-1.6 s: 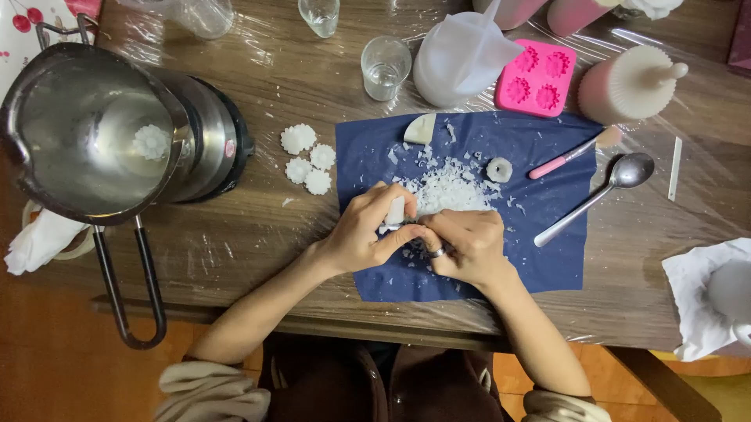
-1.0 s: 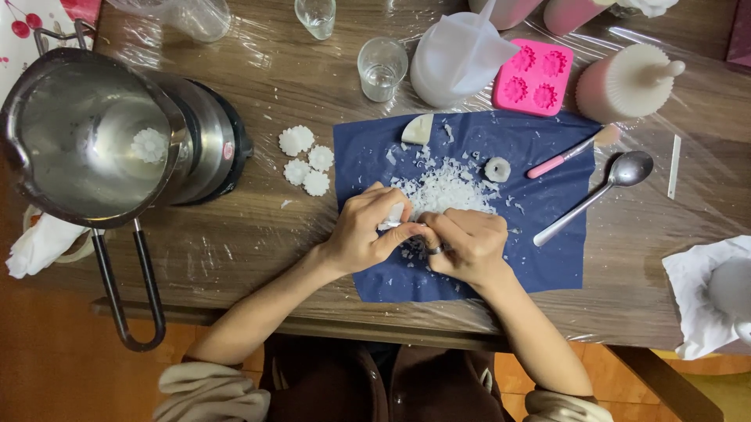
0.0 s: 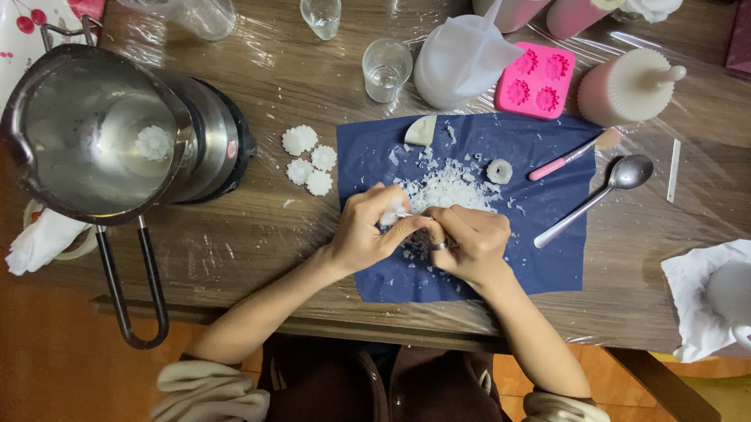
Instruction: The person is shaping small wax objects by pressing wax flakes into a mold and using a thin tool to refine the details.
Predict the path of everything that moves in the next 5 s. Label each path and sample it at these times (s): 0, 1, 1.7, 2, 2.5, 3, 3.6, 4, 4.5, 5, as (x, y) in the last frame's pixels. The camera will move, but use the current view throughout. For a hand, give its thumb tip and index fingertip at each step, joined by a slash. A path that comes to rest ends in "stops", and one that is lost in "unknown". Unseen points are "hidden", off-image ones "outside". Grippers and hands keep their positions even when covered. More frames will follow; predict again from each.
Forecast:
white wax chunk: (391, 213) (396, 210) (396, 213) (397, 216) (402, 206) (399, 189) (463, 174) (474, 211) (476, 217) (481, 222)
thin metal carving tool: (413, 216) (411, 227) (408, 226) (410, 224) (424, 203) (462, 195) (528, 201) (500, 238) (488, 237) (500, 236)
left hand: (425, 216)/(402, 219) (429, 232)/(407, 212) (426, 229)/(408, 219) (426, 225)/(408, 224) (445, 203)/(401, 221) (459, 210)/(432, 200) (515, 239)/(511, 158) (535, 301)/(498, 227) (533, 270)/(504, 220) (548, 269)/(496, 231)
right hand: (427, 218)/(428, 226) (424, 232)/(428, 237) (422, 227)/(431, 238) (425, 227)/(429, 233) (453, 206)/(452, 206) (487, 196)/(488, 203) (569, 226)/(543, 190) (540, 253)/(520, 233) (537, 248)/(513, 223) (591, 225)/(528, 216)

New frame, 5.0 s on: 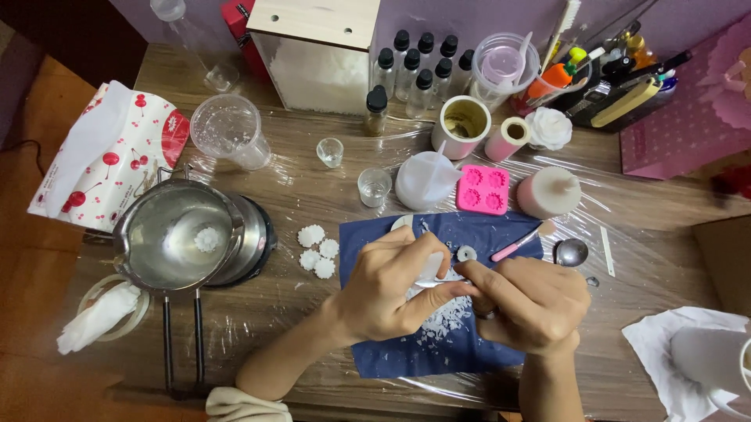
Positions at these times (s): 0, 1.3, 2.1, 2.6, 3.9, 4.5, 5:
white wax chunk: (429, 267) (418, 262) (425, 278) (422, 282) (417, 275) (408, 267) (393, 270)
thin metal carving tool: (448, 281) (445, 275) (441, 290) (439, 296) (445, 271) (480, 264) (481, 271)
left hand: (469, 292)/(441, 274) (458, 289)/(430, 262) (465, 301)/(440, 274) (462, 309)/(438, 280) (469, 276)/(437, 277) (470, 294)/(468, 246) (453, 260)/(434, 262)
right hand: (500, 269)/(464, 267) (460, 282)/(446, 265) (465, 287)/(461, 299) (463, 292)/(458, 301) (471, 270)/(462, 273) (499, 263)/(492, 263) (506, 275)/(501, 263)

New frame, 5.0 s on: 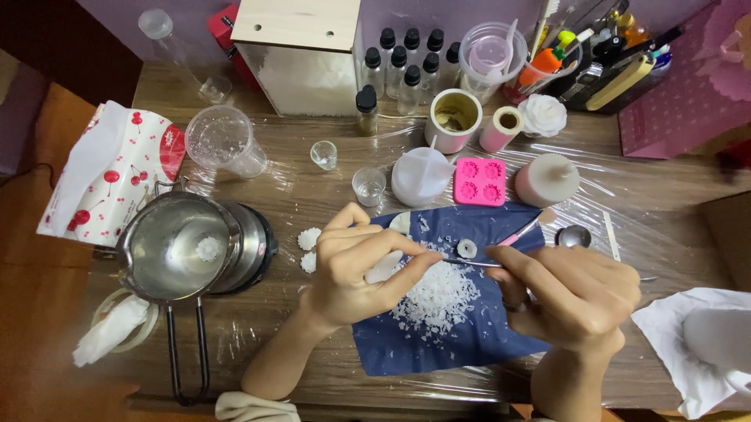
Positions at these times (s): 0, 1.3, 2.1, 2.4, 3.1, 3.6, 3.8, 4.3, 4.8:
white wax chunk: (384, 266) (415, 268) (409, 273) (413, 252) (414, 271) (413, 267) (412, 267) (404, 272) (399, 270)
thin metal carving tool: (472, 263) (434, 275) (447, 264) (442, 272) (441, 281) (443, 274) (445, 273) (446, 271) (444, 264)
left hand: (442, 253)/(424, 256) (460, 285)/(431, 268) (468, 268)/(418, 279) (463, 282)/(427, 256) (454, 298)/(423, 268) (464, 292)/(416, 271) (463, 287)/(411, 273) (446, 273)/(398, 284) (445, 269)/(392, 284)
right hand: (495, 265)/(491, 253) (465, 273)/(456, 268) (471, 262)/(464, 265) (467, 267)/(460, 273) (461, 280)/(463, 282) (491, 263)/(467, 267) (491, 263)/(468, 267) (468, 268)/(469, 261) (459, 267)/(467, 253)

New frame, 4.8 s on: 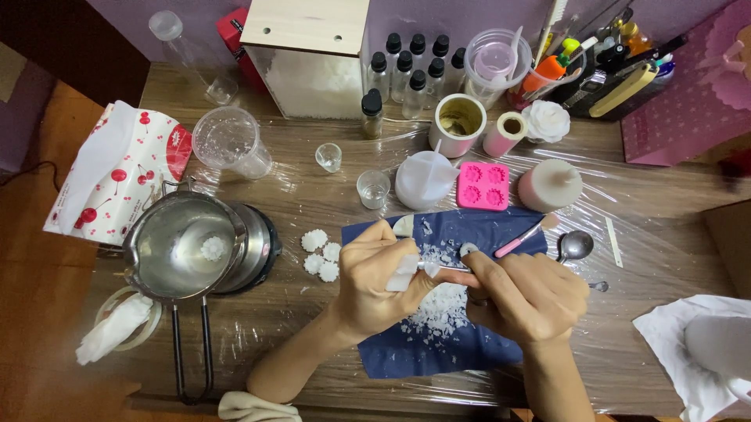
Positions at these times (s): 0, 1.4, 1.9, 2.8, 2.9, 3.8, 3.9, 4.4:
white wax chunk: (402, 273) (416, 280) (422, 279) (410, 276) (412, 283) (421, 230) (448, 227) (478, 208)
thin metal carving tool: (447, 267) (446, 292) (444, 290) (445, 272) (446, 265) (517, 223) (512, 227) (497, 242)
left hand: (449, 272)/(396, 287) (440, 307)/(419, 282) (450, 300)/(428, 276) (443, 287)/(407, 284) (457, 272)/(425, 288) (480, 216)/(456, 216) (494, 225)/(477, 199) (493, 200)/(457, 197)
right hand: (462, 270)/(470, 257) (466, 296)/(464, 285) (465, 286)/(463, 292) (463, 276)/(465, 261) (465, 260)/(463, 257) (538, 227)/(537, 215) (517, 261)/(512, 247) (457, 274)/(448, 263)

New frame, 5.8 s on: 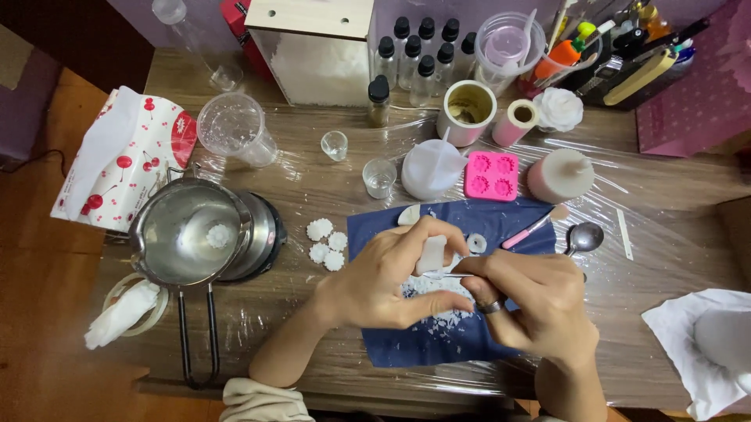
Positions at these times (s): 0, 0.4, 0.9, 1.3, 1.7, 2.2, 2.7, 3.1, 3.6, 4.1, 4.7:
white wax chunk: (432, 253) (431, 262) (434, 265) (432, 256) (429, 269) (424, 272) (425, 248) (435, 268) (429, 268) (423, 265) (430, 244)
thin metal carving tool: (449, 275) (447, 282) (456, 274) (458, 271) (452, 284) (451, 267) (452, 273) (451, 283) (436, 270) (444, 259) (454, 273)
left hand: (467, 311)/(460, 248) (471, 301)/(449, 264) (478, 287)/(459, 270) (478, 296)/(452, 262) (474, 298)/(455, 275) (478, 267)/(457, 269) (481, 312)/(451, 251) (475, 295)/(452, 269) (474, 262)/(449, 273) (478, 257)/(439, 266) (481, 284)/(453, 243)
right hand: (472, 278)/(462, 278) (481, 279)/(467, 283) (494, 262)/(479, 275) (484, 270)/(475, 278) (497, 283)/(478, 293) (482, 263)/(475, 271) (481, 271)/(468, 275) (498, 276)/(474, 287) (484, 260)/(469, 274) (488, 256)/(473, 262) (480, 269)/(471, 280)

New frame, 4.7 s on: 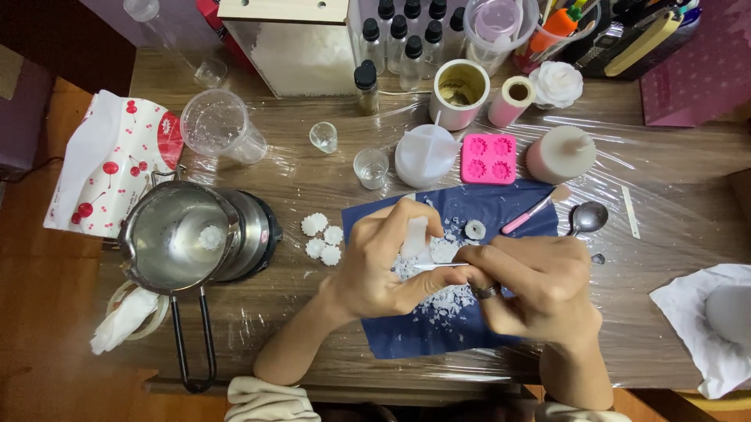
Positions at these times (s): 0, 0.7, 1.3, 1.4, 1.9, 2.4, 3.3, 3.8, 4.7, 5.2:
white wax chunk: (414, 237) (414, 257) (406, 255) (407, 255) (414, 249) (418, 254) (418, 243) (422, 254) (415, 262) (406, 261)
thin metal carving tool: (442, 265) (431, 262) (443, 242) (445, 239) (439, 265) (422, 259) (449, 267) (438, 272) (431, 265) (441, 258)
left hand: (469, 275)/(438, 234) (458, 258)/(431, 260) (455, 239)/(422, 256) (452, 239)/(424, 256) (463, 277)/(430, 249) (455, 254)/(432, 260) (464, 299)/(435, 236) (463, 291)/(438, 248) (452, 269)/(426, 267) (452, 267)/(416, 269)
right hand: (467, 260)/(461, 271) (468, 250)/(459, 262) (475, 240)/(471, 248) (475, 242)/(471, 242) (462, 263)/(455, 271) (470, 253)/(456, 262) (473, 266)/(465, 276) (464, 270)/(461, 279) (472, 257)/(455, 263) (464, 251)/(457, 255)

